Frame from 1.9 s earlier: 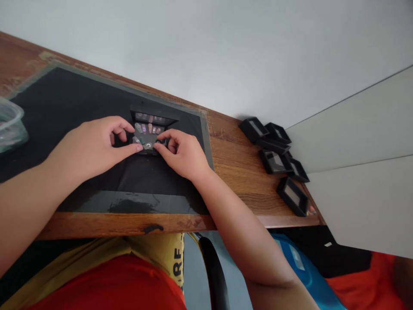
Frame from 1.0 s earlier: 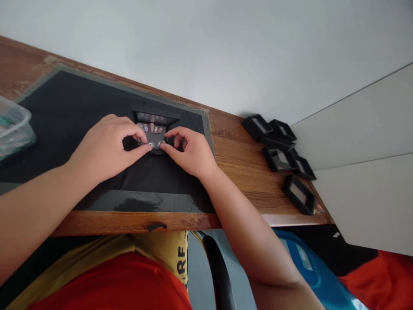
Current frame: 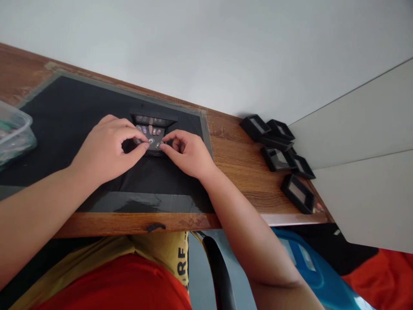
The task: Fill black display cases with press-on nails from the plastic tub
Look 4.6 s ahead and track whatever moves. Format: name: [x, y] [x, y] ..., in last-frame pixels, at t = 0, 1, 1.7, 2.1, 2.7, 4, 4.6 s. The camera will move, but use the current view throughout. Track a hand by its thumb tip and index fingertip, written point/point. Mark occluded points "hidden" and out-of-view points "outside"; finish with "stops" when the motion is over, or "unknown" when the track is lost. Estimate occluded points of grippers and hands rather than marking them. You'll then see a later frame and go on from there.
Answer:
left hand: [147, 143]/[147, 145] [141, 142]/[134, 139] [142, 145]/[135, 141] [141, 143]/[135, 140] [142, 145]/[136, 141] [140, 144]/[139, 141] [140, 144]/[139, 140]
right hand: [160, 145]/[163, 144] [152, 142]/[151, 135] [150, 143]/[150, 140] [151, 142]/[150, 137] [151, 144]/[149, 140] [159, 143]/[161, 145] [163, 143]/[166, 152]

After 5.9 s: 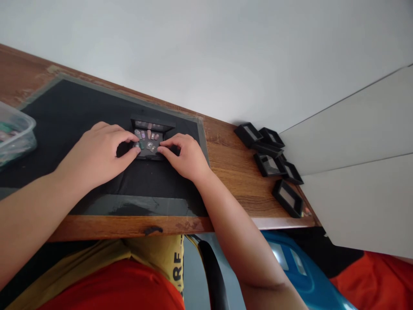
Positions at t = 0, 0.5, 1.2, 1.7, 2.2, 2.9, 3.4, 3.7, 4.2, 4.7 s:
right hand: [158, 147]/[158, 148] [157, 142]/[160, 150] [156, 152]/[160, 149] [161, 142]/[163, 152] [163, 151]/[158, 146] [161, 149]/[159, 142] [167, 144]/[163, 139] [175, 135]/[172, 134] [176, 132]/[177, 134] [169, 137]/[167, 131]

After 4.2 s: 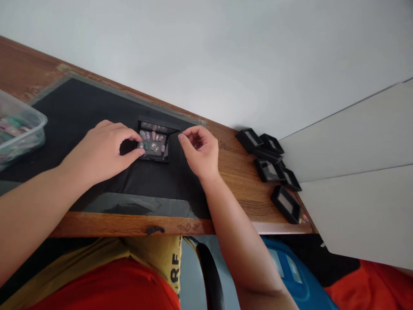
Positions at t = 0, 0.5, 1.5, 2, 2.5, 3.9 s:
left hand: [143, 149]/[140, 144] [141, 146]/[139, 140] [143, 144]/[141, 139] [140, 138]/[141, 141] [131, 128]/[131, 135] [153, 164]/[145, 124]
right hand: [181, 134]/[181, 136] [174, 139]/[172, 133] [166, 145]/[170, 150] [165, 150]/[171, 153] [161, 156]/[167, 158] [161, 163]/[168, 164]

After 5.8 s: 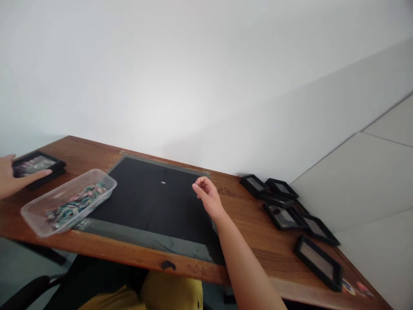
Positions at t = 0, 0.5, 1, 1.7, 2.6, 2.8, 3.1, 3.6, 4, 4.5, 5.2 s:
empty black display case: [276, 199] [276, 199] [276, 199] [268, 207] [218, 199] [182, 200] [179, 202] [178, 194] [177, 178] [175, 184] [175, 195]
right hand: [192, 184]/[197, 187] [229, 180]/[233, 177] [246, 196]/[268, 193] [249, 204]/[261, 202] [206, 229]/[206, 211] [175, 240]/[175, 219] [171, 236]/[172, 218] [186, 198]/[188, 189] [184, 179]/[186, 182] [176, 187]/[181, 189] [183, 193]/[180, 201]

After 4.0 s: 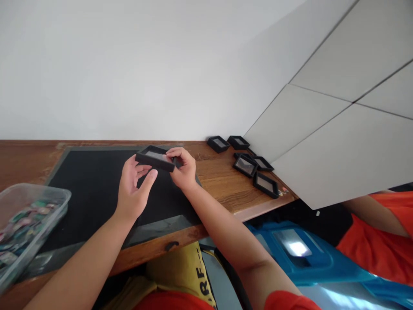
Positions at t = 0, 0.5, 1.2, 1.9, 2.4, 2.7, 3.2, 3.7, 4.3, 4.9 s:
empty black display case: [156, 158] [159, 166] [163, 178] [158, 175] [162, 175] [157, 171] [162, 173] [160, 174] [158, 178] [158, 173]
left hand: [156, 171]/[144, 155] [150, 168]/[141, 153] [153, 165]/[152, 164] [153, 168]/[147, 165] [154, 175]/[153, 174] [141, 174]/[146, 175] [149, 179]/[155, 182] [149, 180]/[155, 182] [155, 180]/[152, 185] [153, 186]/[152, 186]
right hand: [165, 157]/[167, 159] [159, 169]/[165, 169] [170, 174]/[168, 182] [163, 178]/[163, 173] [168, 169]/[168, 161] [158, 168]/[157, 171] [165, 165]/[164, 172] [161, 167]/[162, 173] [158, 179]/[158, 179] [158, 186]/[165, 187]

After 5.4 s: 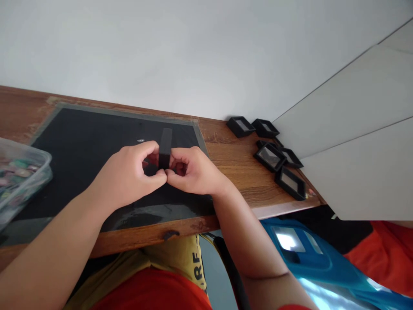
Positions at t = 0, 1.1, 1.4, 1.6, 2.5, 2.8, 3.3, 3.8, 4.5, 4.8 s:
empty black display case: [165, 150] [170, 144] [169, 145] [169, 144] [138, 146] [138, 150] [145, 152] [153, 164] stops
left hand: [160, 169]/[153, 167] [165, 156]/[167, 153] [163, 157]/[164, 157] [163, 156]/[164, 156] [113, 114]/[112, 112] [131, 122]/[117, 114] [146, 144]/[142, 136] [159, 159]/[155, 144] stops
right hand: [167, 172]/[174, 174] [167, 161]/[175, 160] [162, 162]/[171, 162] [161, 159]/[168, 160] [148, 172]/[150, 180] [151, 183]/[162, 192] [193, 192]/[195, 190] [194, 195]/[198, 192] [168, 213]/[173, 195] [167, 210]/[171, 197]

